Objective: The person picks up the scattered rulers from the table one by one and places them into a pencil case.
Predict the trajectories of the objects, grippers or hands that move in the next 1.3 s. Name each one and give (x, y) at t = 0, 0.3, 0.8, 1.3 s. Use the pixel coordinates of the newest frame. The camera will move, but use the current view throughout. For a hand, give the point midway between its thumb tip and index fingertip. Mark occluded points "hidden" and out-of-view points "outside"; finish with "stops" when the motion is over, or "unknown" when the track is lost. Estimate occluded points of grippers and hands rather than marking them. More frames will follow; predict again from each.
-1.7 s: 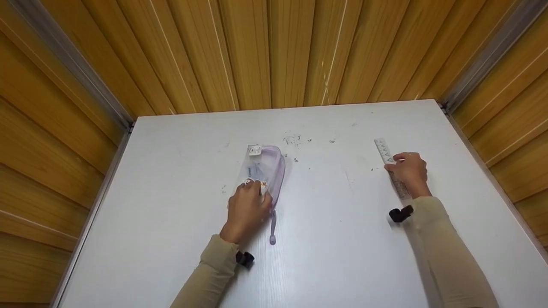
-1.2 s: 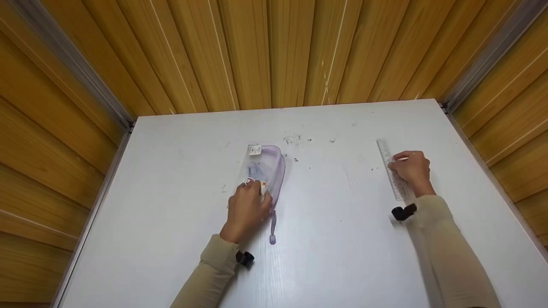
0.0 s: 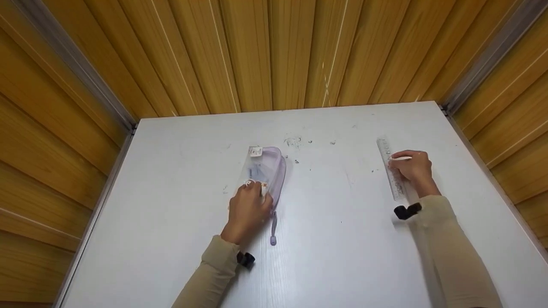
clear plastic ruler: (390, 169) (386, 166) (375, 162) (359, 158)
right hand: (396, 163) (391, 159) (380, 155) (363, 152)

